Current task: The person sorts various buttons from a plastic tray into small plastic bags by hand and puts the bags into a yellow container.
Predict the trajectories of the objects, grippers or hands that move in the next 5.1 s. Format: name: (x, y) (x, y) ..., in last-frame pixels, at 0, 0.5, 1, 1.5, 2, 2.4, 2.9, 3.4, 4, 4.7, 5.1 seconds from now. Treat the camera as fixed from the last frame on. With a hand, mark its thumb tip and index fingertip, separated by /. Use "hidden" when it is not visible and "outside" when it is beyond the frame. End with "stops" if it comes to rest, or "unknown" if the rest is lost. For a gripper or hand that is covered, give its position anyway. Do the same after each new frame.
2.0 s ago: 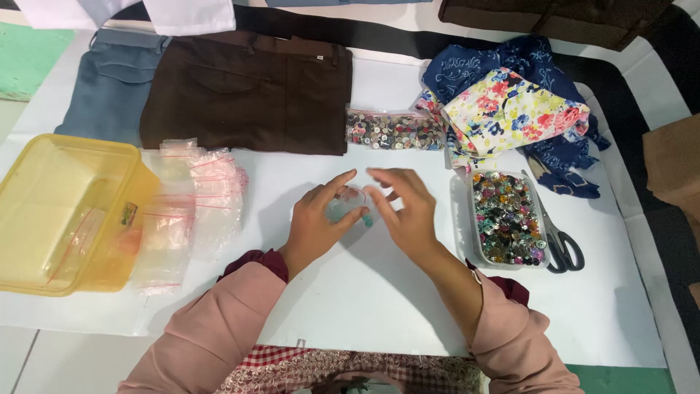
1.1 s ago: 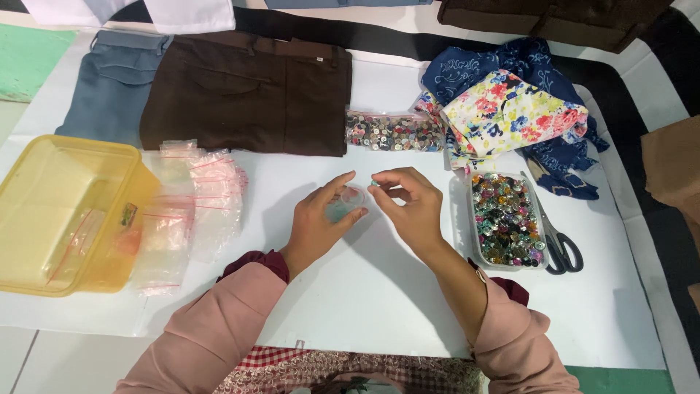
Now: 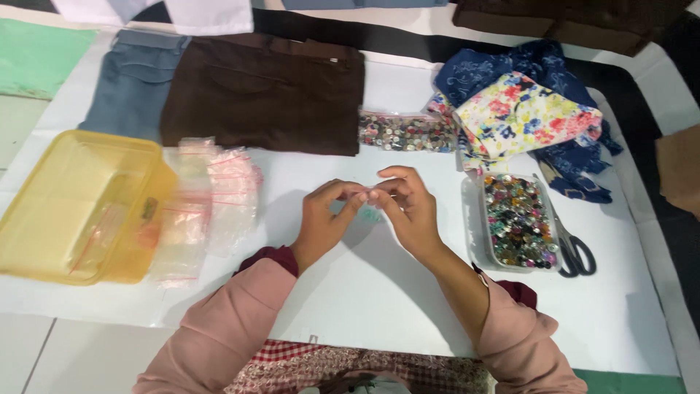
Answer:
small clear zip bag: (370, 207) (240, 222) (55, 195) (116, 194) (124, 203) hidden hidden hidden hidden hidden hidden
teal button: hidden hidden hidden hidden hidden hidden hidden hidden (508, 222) (490, 217) (475, 218)
left hand: (365, 194)/(365, 190) (217, 220)/(215, 213) (9, 186)/outside (97, 192)/(94, 188) (99, 216)/(112, 201) (145, 166)/(144, 152) (411, 202)/(416, 190) (498, 228)/(504, 217) (507, 223)/(513, 218) (486, 220)/(496, 212) (472, 223)/(478, 216)
right hand: (372, 193)/(379, 177) (243, 227)/(240, 197) (74, 186)/(67, 161) (137, 193)/(135, 182) (130, 181)/(137, 178) (195, 188)/(204, 189) (440, 233)/(439, 221) (565, 253)/(562, 239) (542, 248)/(543, 237) (501, 238)/(501, 228) (502, 229)/(505, 226)

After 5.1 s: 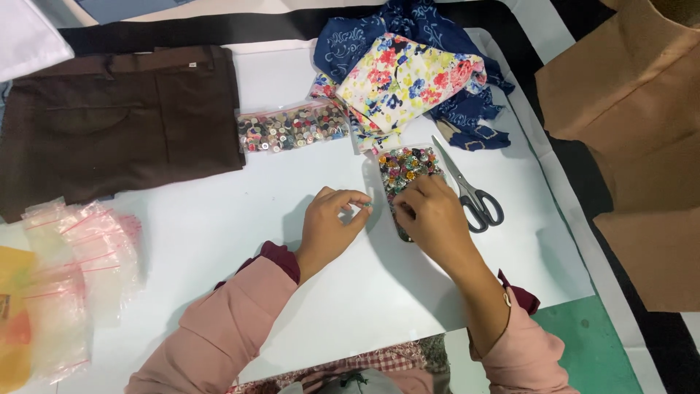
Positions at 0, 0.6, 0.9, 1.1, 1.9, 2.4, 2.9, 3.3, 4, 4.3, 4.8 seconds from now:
teal button: (369, 205) (347, 212) (320, 213) (306, 215) (284, 215) stops
pink button: hidden hidden hidden hidden (296, 208) (323, 208) hidden hidden hidden hidden hidden
left hand: (366, 211)/(368, 204) (344, 216)/(345, 210) (316, 217)/(317, 213) (301, 219)/(303, 213) (285, 220)/(285, 209) (290, 219)/(288, 206) (373, 216)/(376, 210) (395, 200)/(394, 191) stops
right hand: (399, 208)/(399, 204) (396, 206)/(397, 202) (391, 199)/(396, 193) (354, 205)/(354, 197) (304, 206)/(293, 202) (320, 211)/(316, 205) (415, 207)/(413, 196) (460, 193)/(454, 179) (436, 182)/(436, 173) stops

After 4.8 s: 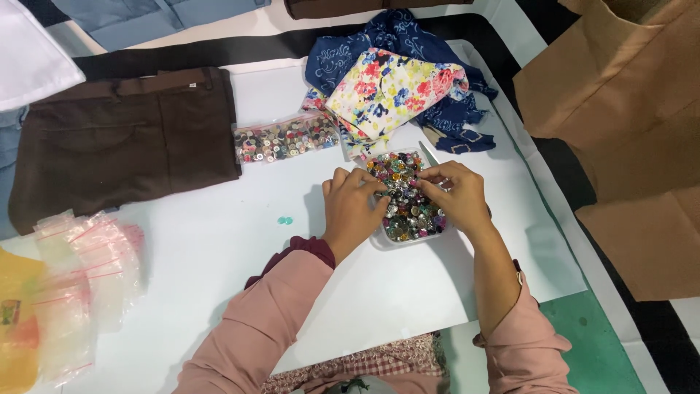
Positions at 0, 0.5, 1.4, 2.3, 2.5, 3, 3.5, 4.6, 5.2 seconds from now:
teal button: hidden (382, 192) (280, 223) stops
teal button: hidden hidden hidden hidden hidden hidden hidden (310, 208) (284, 237)
left hand: (384, 199)/(382, 193) (379, 195)/(376, 191) (276, 230)/(275, 227) (306, 235)/(311, 219) (349, 233)/(355, 224) (417, 214)/(419, 211) (420, 211)/(419, 208) (304, 216)/(308, 212) (278, 240)/(278, 237)
right hand: (419, 183)/(420, 175) (420, 182)/(423, 173) (293, 228)/(292, 224) (338, 226)/(329, 214) (414, 206)/(410, 195) (441, 214)/(442, 204) (438, 213)/(439, 205) (417, 199)/(419, 192) (298, 239)/(299, 232)

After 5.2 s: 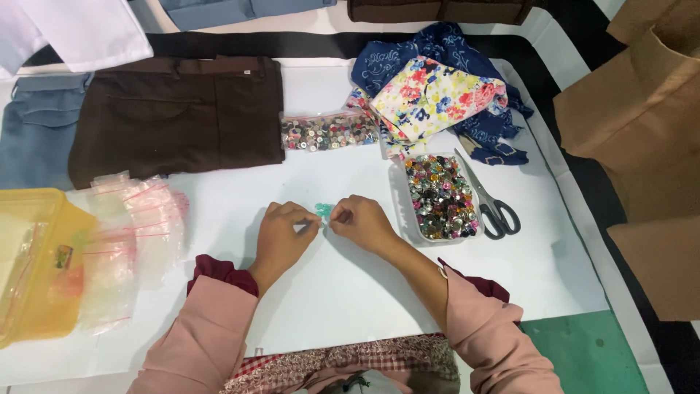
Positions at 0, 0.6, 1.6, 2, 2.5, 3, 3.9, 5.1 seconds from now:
teal button: hidden hidden hidden hidden hidden hidden (414, 164) (319, 224)
left hand: (315, 224)/(316, 221) (316, 228)/(314, 221) (428, 171)/(434, 165) (430, 174)/(434, 166) (431, 172)/(434, 166) (435, 170)/(432, 166) (411, 172)/(409, 167) (313, 228)/(312, 229)
right hand: (332, 226)/(334, 219) (335, 225)/(335, 220) (465, 178)/(458, 171) (466, 174)/(462, 166) (464, 167)/(460, 159) (444, 166)/(438, 159) (439, 169)/(440, 168) (415, 155)/(414, 153)

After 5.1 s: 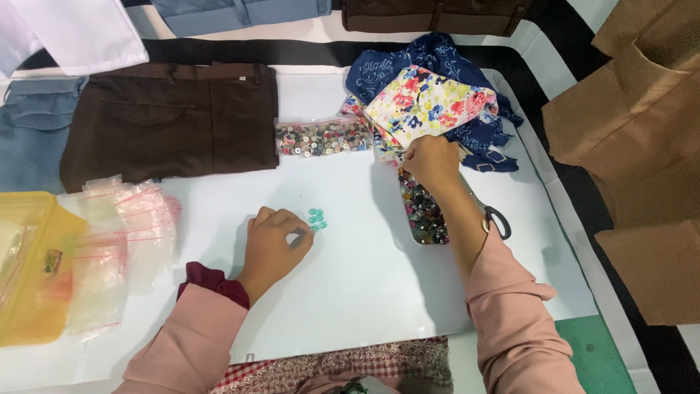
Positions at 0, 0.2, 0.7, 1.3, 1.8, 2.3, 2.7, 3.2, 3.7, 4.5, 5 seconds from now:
small clear zip bag: hidden hidden hidden hidden hidden (140, 258) (140, 258) (145, 258) (183, 235) (308, 211) (299, 216)
left hand: (307, 234)/(306, 235) (310, 237)/(307, 236) (310, 233)/(306, 235) (306, 237)/(306, 234) (215, 261)/(210, 247) (136, 298)/(132, 285) (108, 287)/(105, 287) (56, 293)/(53, 302) (136, 276)/(126, 280) (297, 202)/(292, 199) (292, 207)/(287, 216)
right hand: (408, 163)/(407, 160) (409, 162)/(409, 156) (334, 226)/(330, 218) (332, 223)/(329, 217) (278, 221)/(271, 218) (170, 273)/(161, 268) (158, 265)/(153, 258) (169, 261)/(158, 245) (218, 212)/(192, 218) (309, 193)/(307, 182) (297, 212)/(295, 204)

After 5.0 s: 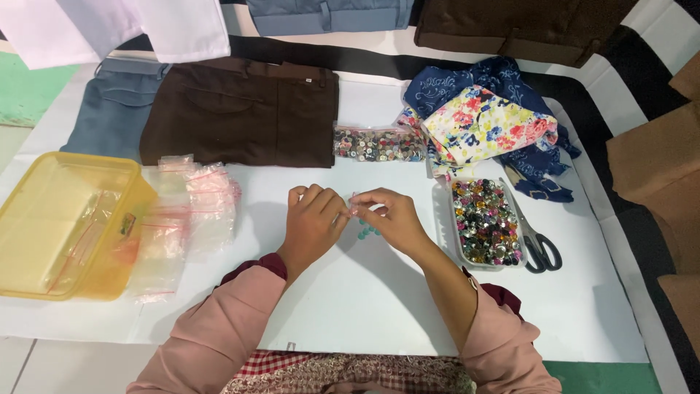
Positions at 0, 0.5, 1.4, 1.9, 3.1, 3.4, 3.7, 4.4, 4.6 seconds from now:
small clear zip bag: (352, 216) (349, 214) (340, 206) (341, 213) (341, 209) (339, 211) (343, 207) stops
left hand: (348, 206)/(343, 214) (358, 220)/(355, 197) (353, 213)/(344, 186) (364, 221)/(354, 187) (359, 217)/(348, 184) (360, 218)/(352, 185) (358, 215)/(347, 183) (363, 218)/(349, 181) (364, 221)/(354, 184)
right hand: (353, 212)/(351, 203) (361, 210)/(356, 205) (372, 215)/(363, 210) (352, 206)/(350, 194) (366, 194)/(368, 188) (352, 201)/(353, 190) (373, 217)/(370, 203) (371, 190)/(376, 181) (355, 201)/(361, 190)

